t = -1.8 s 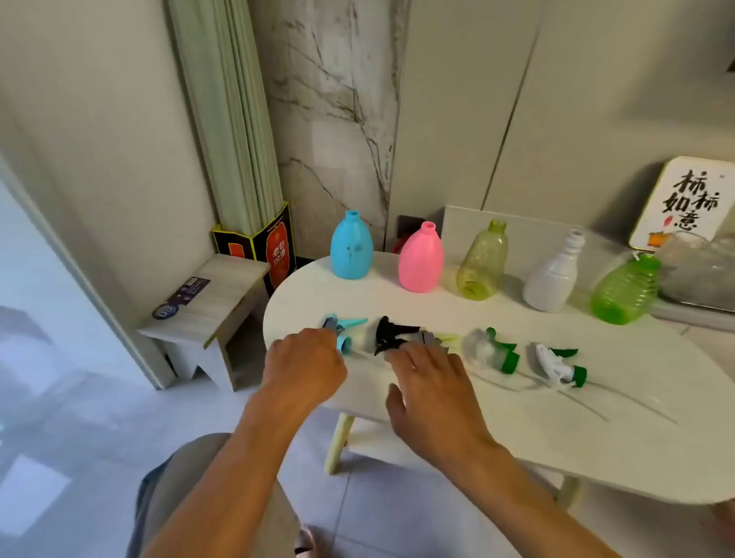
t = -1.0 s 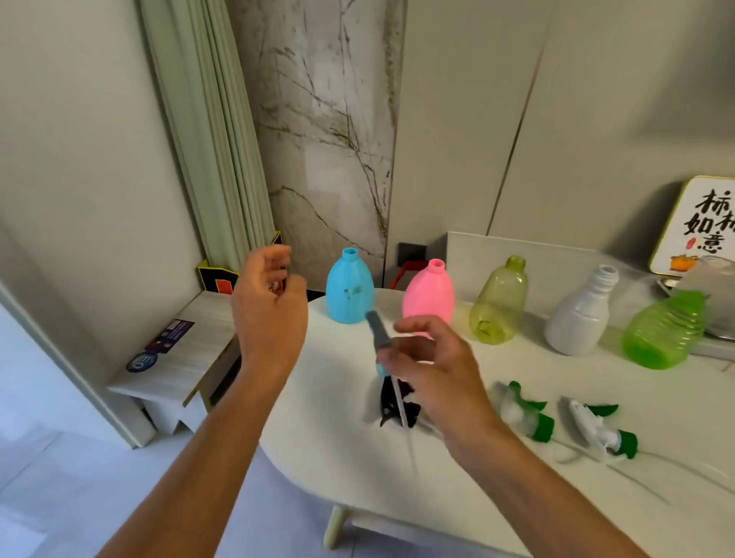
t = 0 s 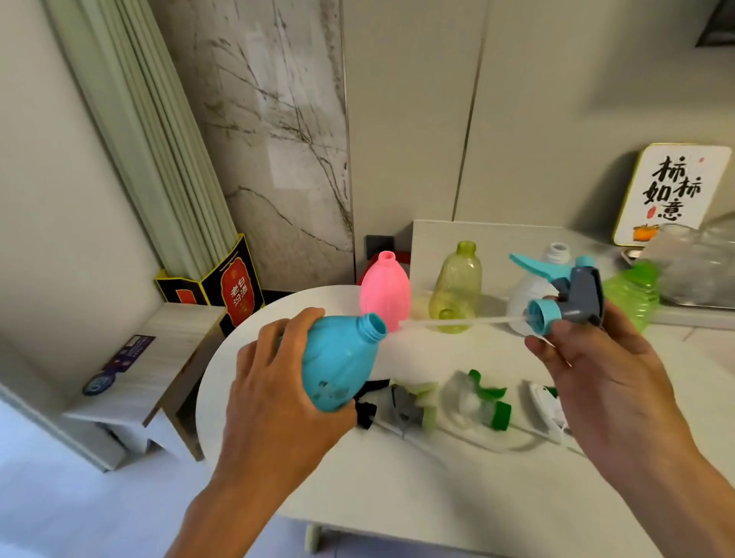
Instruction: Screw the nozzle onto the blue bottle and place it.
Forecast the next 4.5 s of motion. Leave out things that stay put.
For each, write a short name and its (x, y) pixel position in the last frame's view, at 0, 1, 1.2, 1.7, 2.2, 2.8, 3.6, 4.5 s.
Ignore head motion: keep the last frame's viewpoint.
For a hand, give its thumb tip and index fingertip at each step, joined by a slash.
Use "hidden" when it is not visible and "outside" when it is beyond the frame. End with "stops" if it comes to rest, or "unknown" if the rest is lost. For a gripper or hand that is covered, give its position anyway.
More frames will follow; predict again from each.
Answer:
blue plastic bottle: (336, 359) (401, 388) (406, 394) (409, 400) (415, 386) (417, 391) (417, 403) (430, 405)
gray and blue spray nozzle: (571, 297) (500, 354) (505, 354) (502, 349) (513, 335) (534, 356) (515, 363) (487, 301)
left hand: (359, 412)/(326, 318) (406, 438)/(400, 340) (416, 445)/(409, 344) (426, 453)/(411, 350) (431, 437)/(411, 336) (425, 440)/(414, 341) (424, 456)/(422, 355) (463, 448)/(440, 359)
right hand: (558, 330)/(562, 284) (476, 397)/(483, 339) (484, 398)/(484, 330) (483, 395)/(489, 322) (479, 365)/(526, 283) (499, 386)/(504, 324) (479, 402)/(488, 321) (558, 308)/(551, 276)

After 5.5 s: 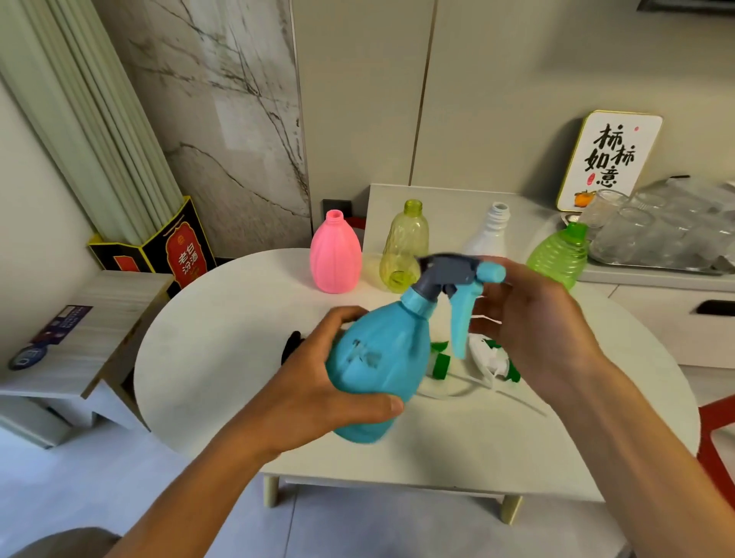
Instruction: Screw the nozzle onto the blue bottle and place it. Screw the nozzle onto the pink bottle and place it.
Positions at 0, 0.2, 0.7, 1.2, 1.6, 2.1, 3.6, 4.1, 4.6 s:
blue plastic bottle: (378, 368) (403, 402) (396, 393) (388, 375) (388, 379) (382, 372) (254, 258) stops
gray and blue spray nozzle: (449, 280) (466, 274) (427, 269) (406, 259) (419, 268) (399, 268) (243, 194) stops
black spray nozzle: (292, 347) (292, 347) (292, 347) (292, 347) (292, 347) (292, 347) (292, 347) (292, 362) (392, 257)
left hand: (396, 411)/(385, 322) (402, 421)/(415, 350) (410, 417)/(405, 345) (422, 414)/(396, 329) (432, 426)/(402, 332) (430, 409)/(382, 327) (270, 297)/(224, 263) (249, 328)/(231, 302) (309, 292)/(293, 263)
right hand: (476, 276)/(447, 271) (446, 300)/(414, 267) (417, 299)/(411, 274) (416, 303)/(401, 280) (410, 302)/(388, 293) (388, 306)/(376, 297) (379, 344)/(373, 310) (321, 391)/(306, 367) (396, 283)/(409, 251)

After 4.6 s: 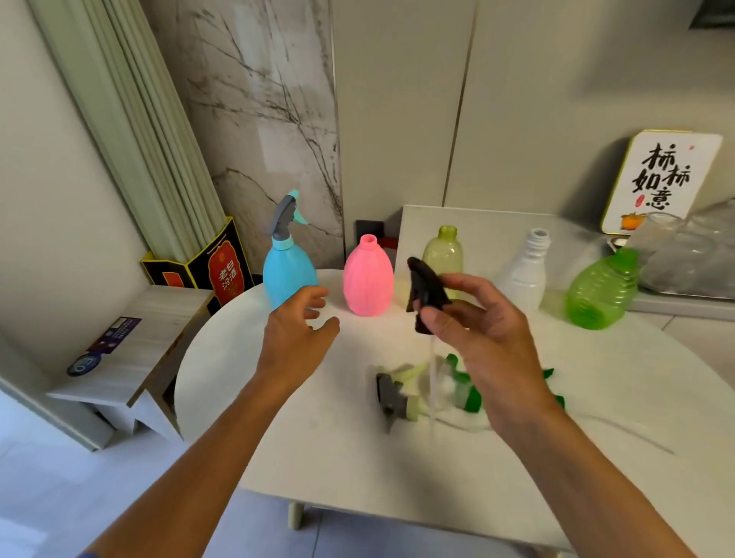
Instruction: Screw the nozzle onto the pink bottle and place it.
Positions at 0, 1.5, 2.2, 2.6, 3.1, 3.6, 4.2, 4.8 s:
pink plastic bottle: (367, 277) (343, 349) (358, 353) (371, 370) (367, 360) (359, 358) (367, 362) (365, 364)
black spray nozzle: (426, 293) (488, 262) (435, 307) (445, 315) (435, 309) (438, 339) (444, 349) (452, 394)
left hand: (340, 316)/(326, 287) (359, 394)/(322, 304) (370, 403)/(347, 309) (393, 429)/(366, 320) (391, 412)/(358, 313) (370, 405)/(351, 312) (371, 405)/(361, 316) (368, 409)/(364, 321)
right hand: (429, 314)/(442, 281) (482, 290)/(499, 256) (418, 343)/(423, 299) (425, 352)/(428, 296) (399, 339)/(423, 277) (411, 337)/(438, 327) (418, 369)/(417, 331) (412, 365)/(419, 348)

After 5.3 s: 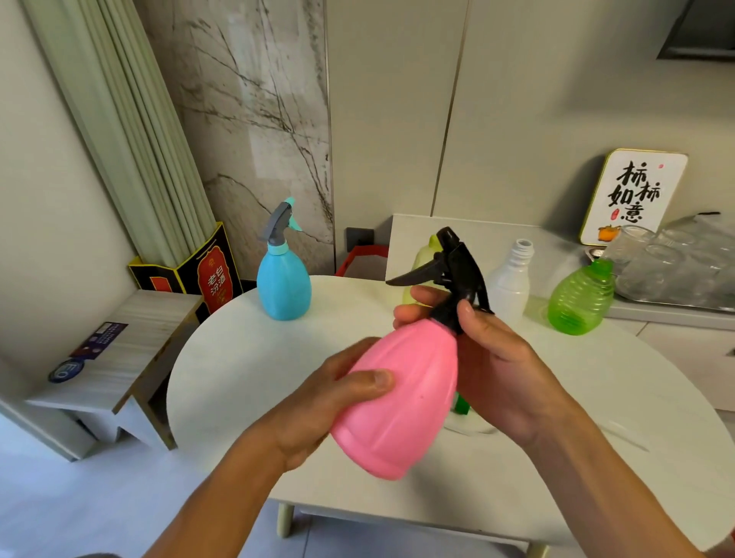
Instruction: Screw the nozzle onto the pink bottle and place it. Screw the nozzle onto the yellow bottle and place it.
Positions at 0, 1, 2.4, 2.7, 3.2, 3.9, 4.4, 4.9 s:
pink plastic bottle: (399, 397) (418, 407) (434, 387) (373, 312) (369, 288) stops
black spray nozzle: (452, 277) (451, 289) (479, 308) (387, 239) (369, 232) stops
translucent yellow bottle: (425, 272) (425, 272) (425, 272) (425, 272) (425, 272) (425, 272) (431, 268) (359, 300)
left hand: (396, 381)/(410, 342) (443, 455)/(424, 340) (474, 443)/(422, 340) (413, 339)/(358, 271) (392, 303)/(349, 264) (377, 343)/(347, 283) (404, 335)/(373, 265) (397, 329)/(347, 266)
right hand: (453, 302)/(412, 297) (434, 322)/(423, 322) (427, 299)/(426, 318) (398, 338)/(407, 308) (408, 351)/(407, 334) (414, 284)/(463, 257) (429, 252)/(457, 241) (404, 394)/(393, 361)

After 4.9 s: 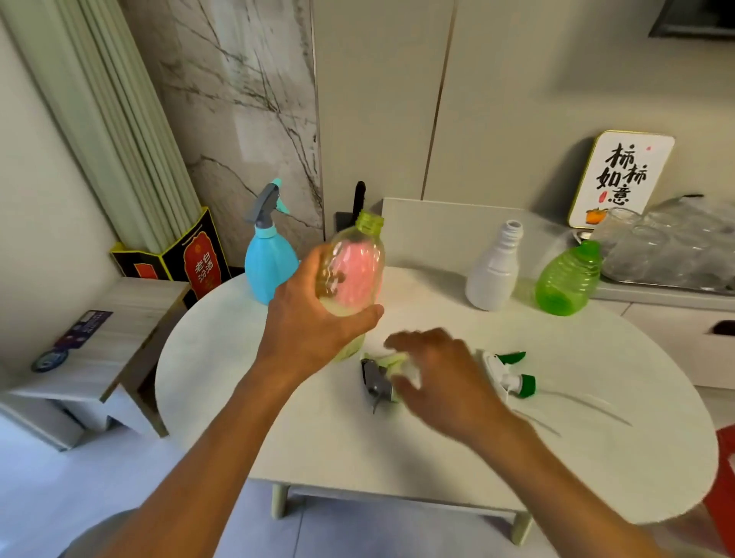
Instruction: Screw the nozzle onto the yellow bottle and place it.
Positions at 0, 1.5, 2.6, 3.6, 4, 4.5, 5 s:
translucent yellow bottle: (349, 282) (391, 332) (395, 353) (397, 343) (384, 350) (377, 349) (373, 360)
gray and pale green spray nozzle: (380, 380) (463, 275) (480, 323) (473, 290) (455, 330) (451, 328) (443, 346)
left hand: (388, 310)/(337, 248) (391, 373)/(386, 297) (381, 389)/(396, 316) (405, 381)/(394, 305) (384, 386)/(385, 310) (379, 392)/(382, 310) (368, 401)/(382, 322)
right hand: (395, 375)/(384, 343) (454, 304)/(471, 270) (449, 360)/(458, 336) (444, 301)/(468, 251) (450, 342)/(441, 314) (433, 343)/(428, 316) (422, 363)/(416, 333)

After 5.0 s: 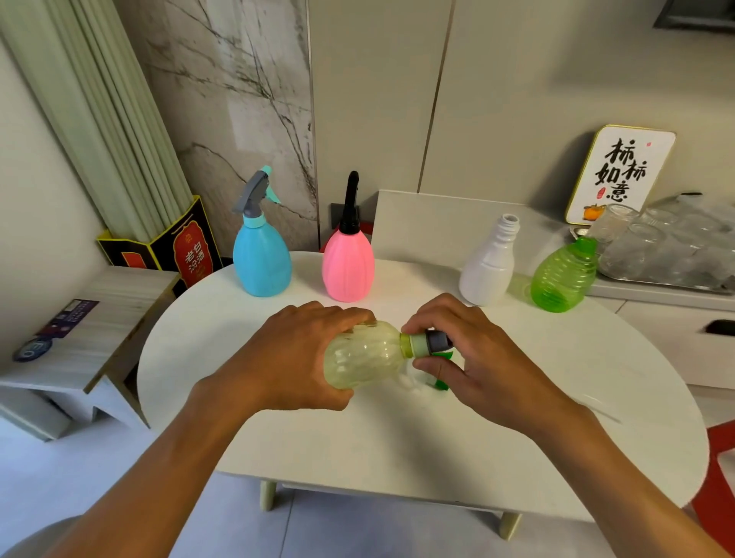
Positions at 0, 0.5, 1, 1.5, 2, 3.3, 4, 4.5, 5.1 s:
translucent yellow bottle: (362, 354) (371, 348) (373, 349) (384, 358) (393, 387) (405, 387) (419, 405) (436, 380) (411, 299)
gray and pale green spray nozzle: (433, 342) (447, 337) (449, 350) (470, 376) (486, 277) (458, 262) (484, 282) (494, 272) (419, 211)
left hand: (356, 396)/(372, 315) (366, 386)/(375, 308) (364, 389)/(377, 310) (375, 396)/(392, 320) (419, 391)/(429, 337) (445, 401)/(435, 343) (455, 427)/(443, 371) (470, 412)/(444, 342) (439, 339)/(404, 259)
right hand: (412, 359)/(406, 327) (412, 353)/(414, 298) (413, 345)/(415, 300) (434, 299)/(424, 316) (447, 303)/(425, 282) (446, 288)/(429, 286) (433, 292)/(469, 331) (438, 289)/(467, 321) (383, 299)/(418, 257)

